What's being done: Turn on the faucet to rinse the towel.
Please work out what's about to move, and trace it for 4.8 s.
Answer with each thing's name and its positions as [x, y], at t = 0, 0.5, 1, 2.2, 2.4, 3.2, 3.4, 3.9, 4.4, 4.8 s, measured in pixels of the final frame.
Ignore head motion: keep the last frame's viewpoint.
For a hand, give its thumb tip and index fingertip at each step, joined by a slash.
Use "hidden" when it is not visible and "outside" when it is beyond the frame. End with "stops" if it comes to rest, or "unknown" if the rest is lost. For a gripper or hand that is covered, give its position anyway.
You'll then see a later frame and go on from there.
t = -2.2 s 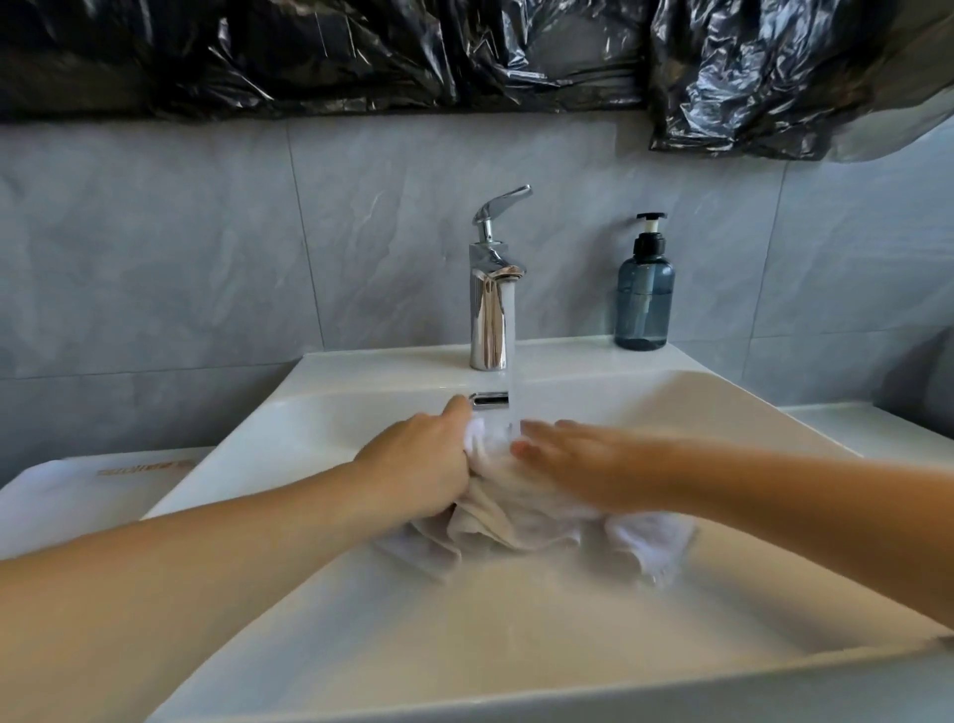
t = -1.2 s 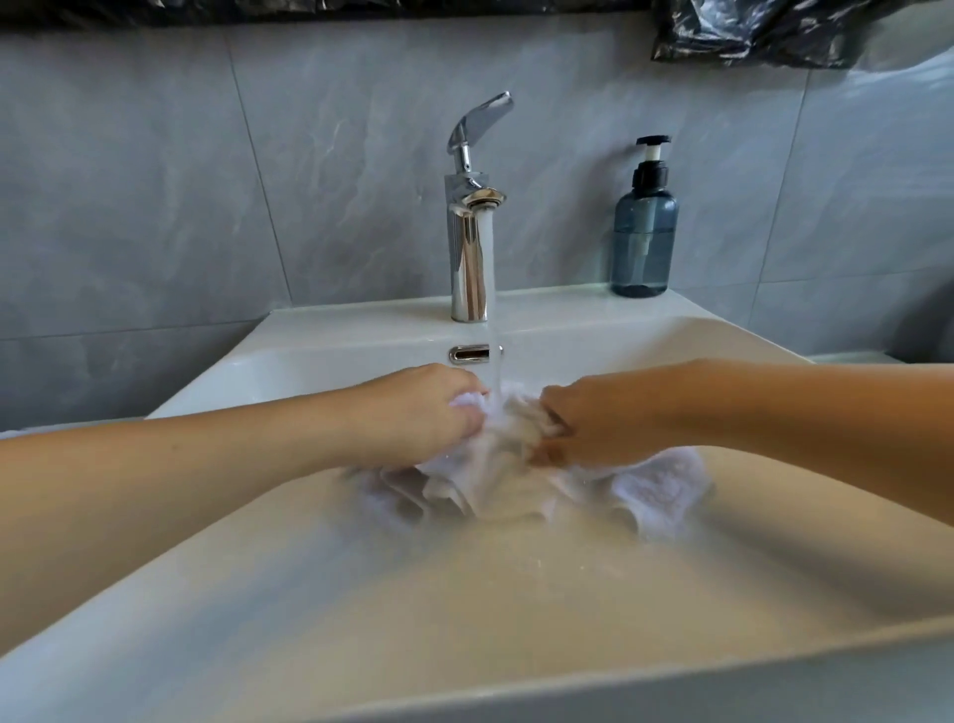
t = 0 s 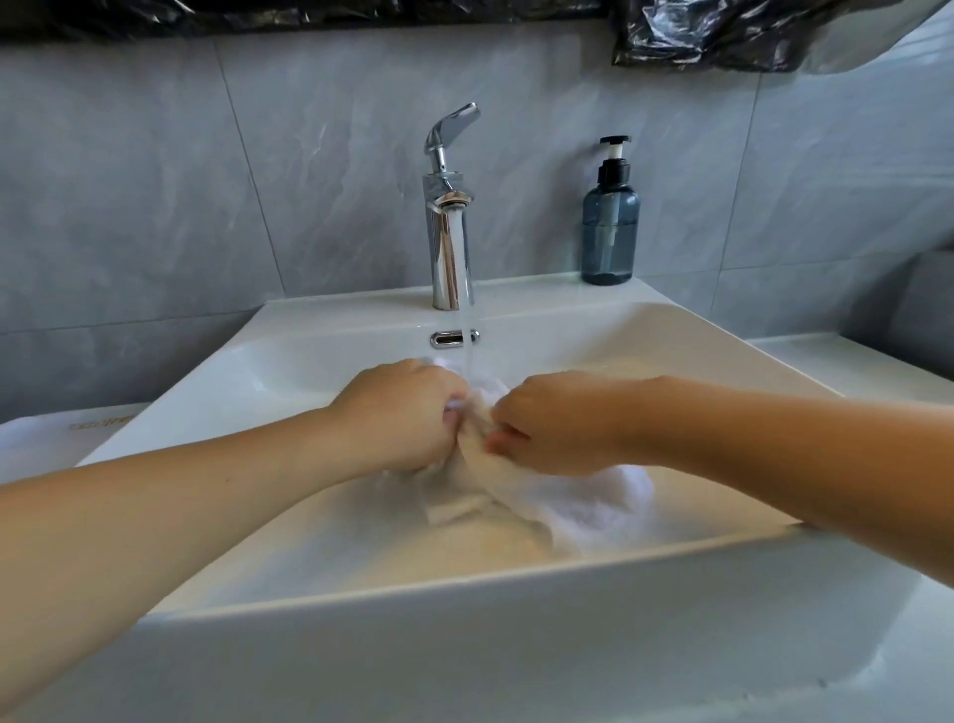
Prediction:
white towel with orange lettering: [522, 489] [529, 454] [524, 466] [512, 480] [514, 478] [503, 502] [507, 492] [500, 498] [503, 485] [511, 492]
left hand: [452, 402]/[439, 424] [438, 431]/[425, 423] [469, 408]/[444, 392] [446, 408]/[423, 410] [480, 414]/[435, 432] [459, 413]/[462, 416] [472, 398]/[461, 416] [451, 397]/[446, 409] [429, 370]/[460, 359] [437, 404]/[440, 403]
right hand: [491, 433]/[528, 442] [565, 421]/[589, 424] [510, 403]/[519, 402] [527, 434]/[495, 412] [527, 401]/[535, 399] [512, 430]/[512, 436] [499, 416]/[515, 426] [497, 401]/[510, 416] [492, 400]/[499, 416] [507, 411]/[497, 399]

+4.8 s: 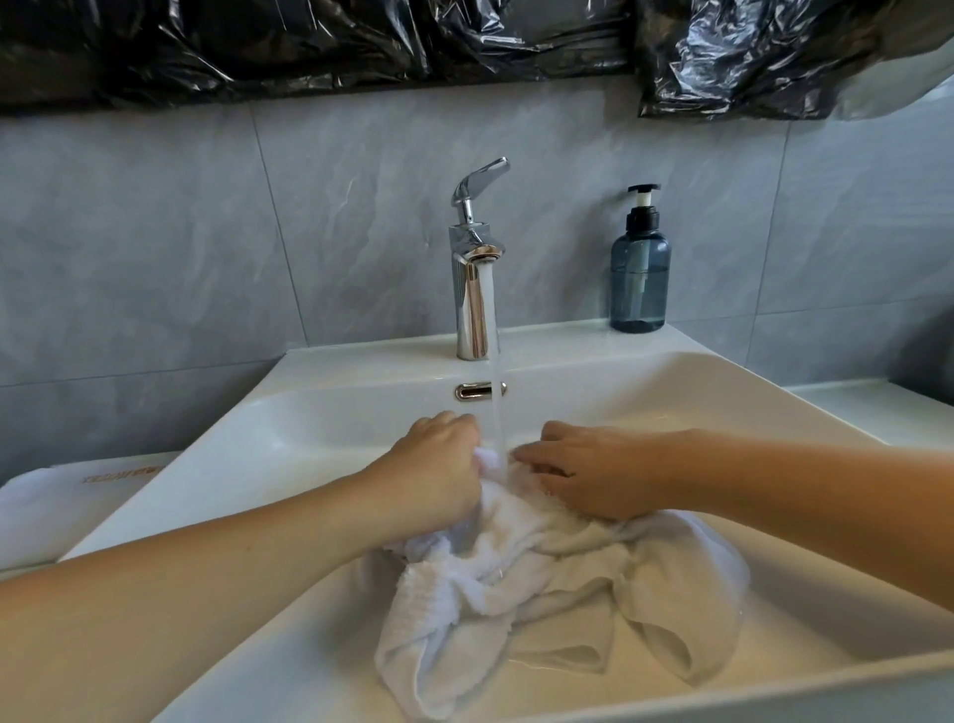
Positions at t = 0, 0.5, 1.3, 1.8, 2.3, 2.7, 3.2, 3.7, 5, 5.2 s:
white towel with orange lettering: [544, 564] [544, 567] [544, 571] [547, 552] [543, 535] [536, 547] [537, 553] [549, 553] [562, 551] [531, 537]
left hand: [463, 463]/[465, 462] [493, 471]/[482, 473] [490, 460]/[449, 458] [475, 443]/[490, 422] [474, 456]/[490, 430] [469, 437]/[458, 454] [488, 449]/[485, 469] [515, 468]/[481, 467] [518, 478]/[509, 487] [449, 455]/[464, 460]
right hand: [538, 471]/[526, 456] [546, 466]/[551, 472] [537, 465]/[560, 468] [541, 425]/[556, 418] [550, 424]/[518, 389] [519, 472]/[525, 467] [524, 463]/[528, 469] [547, 453]/[559, 459] [540, 453]/[533, 435] [510, 474]/[537, 472]

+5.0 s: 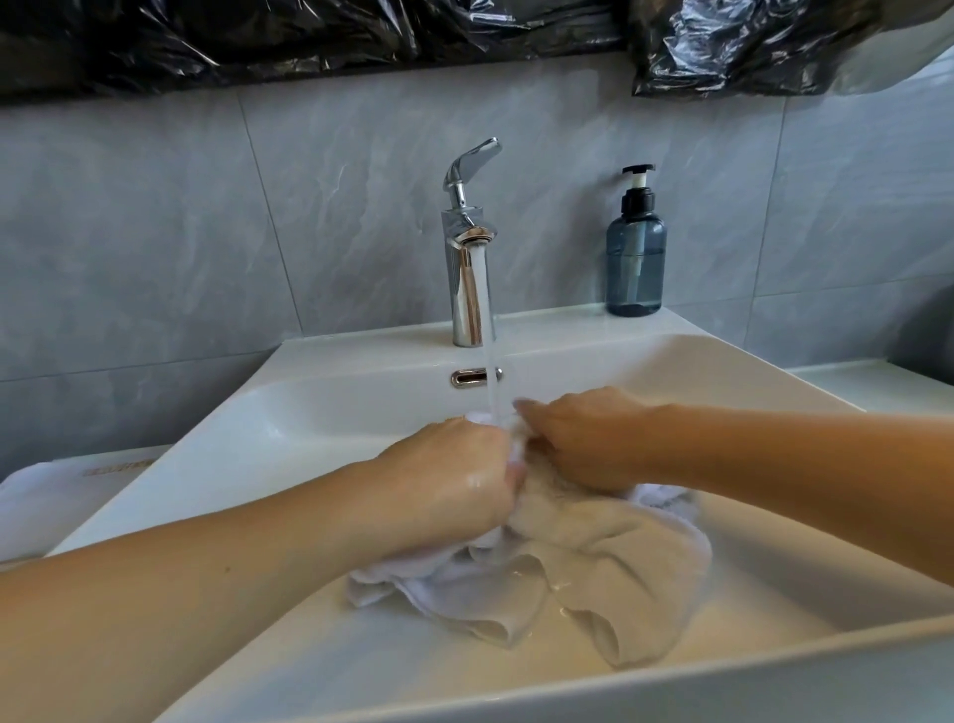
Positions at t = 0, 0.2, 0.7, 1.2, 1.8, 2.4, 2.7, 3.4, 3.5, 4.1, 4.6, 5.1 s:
white towel with orange lettering: [559, 534] [528, 520] [529, 527] [564, 501] [489, 483] [544, 506] [541, 519] [540, 521] [544, 512] [541, 493] [567, 512] [553, 525]
left hand: [513, 462]/[505, 470] [445, 441]/[460, 445] [501, 442]/[479, 463] [549, 529]/[507, 509] [402, 380]/[429, 378] [450, 478]/[472, 442] [476, 422]/[479, 452] [461, 433]/[457, 447] [475, 440]/[473, 453] [435, 453]/[428, 445] [485, 446]/[485, 456] [473, 430]/[459, 455]
right hand: [537, 438]/[529, 420] [506, 458]/[533, 456] [538, 441]/[553, 454] [574, 400]/[556, 370] [521, 505]/[502, 441] [497, 439]/[525, 465] [513, 462]/[543, 424] [508, 452]/[539, 461] [528, 442]/[544, 450] [552, 425]/[512, 416] [525, 436]/[549, 438] [511, 457]/[518, 460]

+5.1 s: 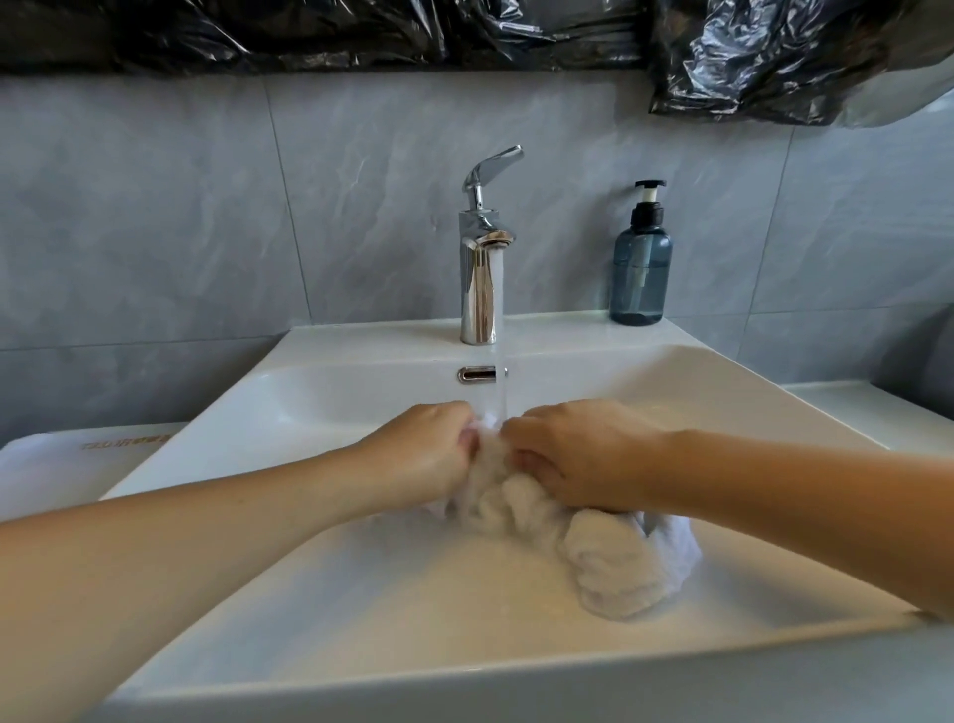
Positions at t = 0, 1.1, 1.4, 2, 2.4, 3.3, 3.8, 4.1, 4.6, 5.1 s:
white towel with orange lettering: [552, 519] [578, 507] [559, 497] [564, 524] [565, 518] [530, 508] [541, 513] [540, 511] [533, 511] [550, 502]
left hand: [479, 425]/[465, 448] [546, 475]/[496, 468] [430, 411]/[407, 401] [476, 428]/[449, 441] [492, 433]/[459, 444] [440, 398]/[460, 393] [478, 420]/[453, 449] [479, 431]/[457, 456] [457, 412]/[437, 438] [554, 539]/[474, 526]
right hand: [515, 452]/[521, 456] [543, 423]/[493, 399] [529, 437]/[554, 442] [526, 444]/[528, 454] [524, 418]/[538, 437] [525, 461]/[516, 445] [527, 425]/[528, 439] [527, 425]/[536, 443] [512, 428]/[538, 447] [553, 431]/[478, 407]

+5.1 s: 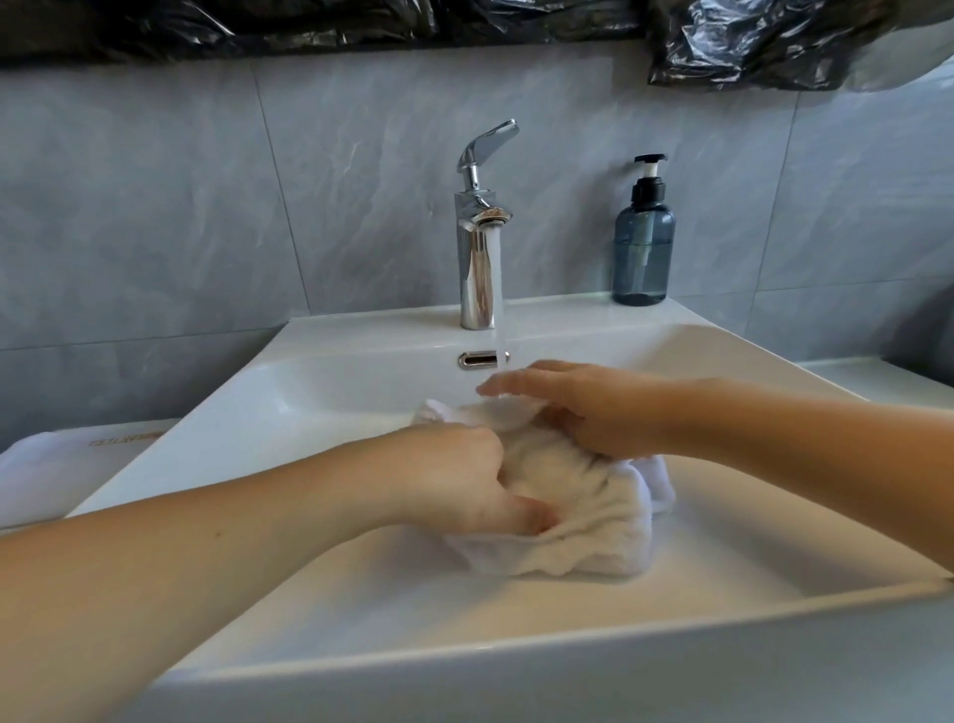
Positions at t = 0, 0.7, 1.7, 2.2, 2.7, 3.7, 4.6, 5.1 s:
white towel with orange lettering: [555, 484] [546, 478] [521, 485] [524, 491] [502, 481] [489, 483] [498, 286] [505, 467]
left hand: [559, 521]/[477, 510] [531, 459]/[504, 450] [483, 407]/[493, 385] [517, 465]/[488, 442] [489, 398]/[465, 418] [466, 436]/[414, 428] outside [404, 407]/[420, 392]
right hand: [556, 414]/[479, 392] [526, 416]/[542, 423] [528, 408]/[550, 404] [555, 451]/[544, 421] [527, 436]/[541, 427] [528, 480]/[534, 461] [627, 122]/[637, 148] [600, 340]/[599, 353]

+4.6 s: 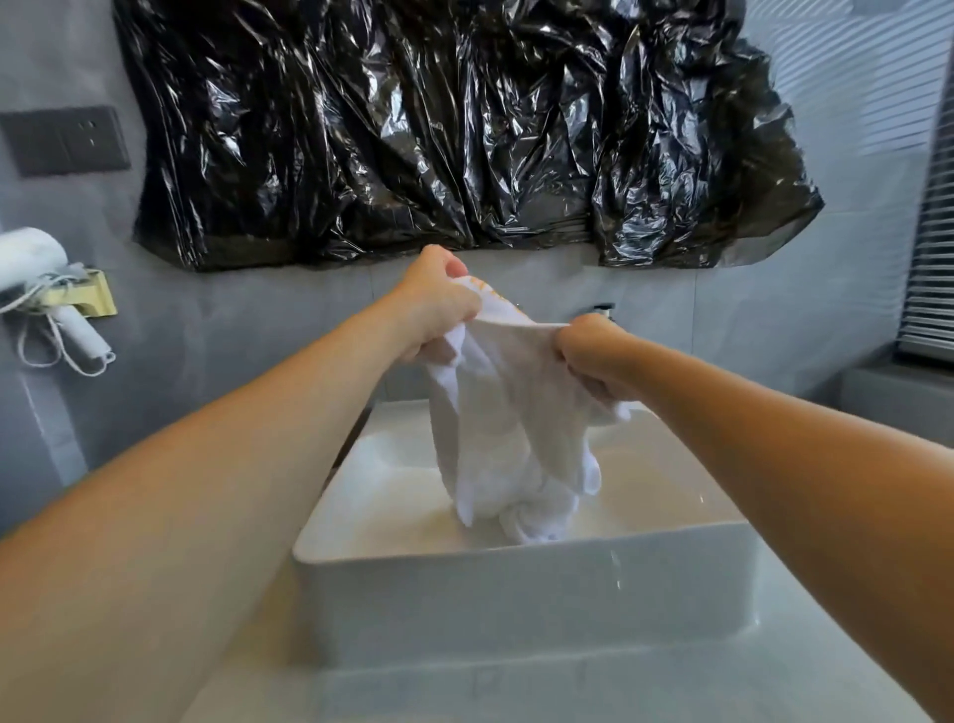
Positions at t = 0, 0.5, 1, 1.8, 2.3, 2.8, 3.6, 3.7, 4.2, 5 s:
white towel with orange lettering: [510, 410] [516, 492] [521, 493] [516, 498] [522, 484] [523, 484] [520, 486] [519, 485] [518, 481] [513, 479]
left hand: [461, 307]/[462, 274] [462, 460]/[471, 452] [499, 439]/[492, 442] [490, 426]/[497, 426] [494, 404]/[503, 399] [502, 402]/[517, 407] [485, 398]/[493, 393] [479, 395]/[486, 391] [505, 402]/[507, 412] [455, 386]/[448, 390]
right hand: [557, 348]/[561, 359] [564, 424]/[564, 432] [566, 414]/[562, 415] [525, 449]/[516, 435] [558, 404]/[563, 410] [569, 400]/[574, 409] [544, 406]/[543, 417] [539, 415]/[537, 425] [538, 398]/[534, 411] [543, 409]/[544, 421]

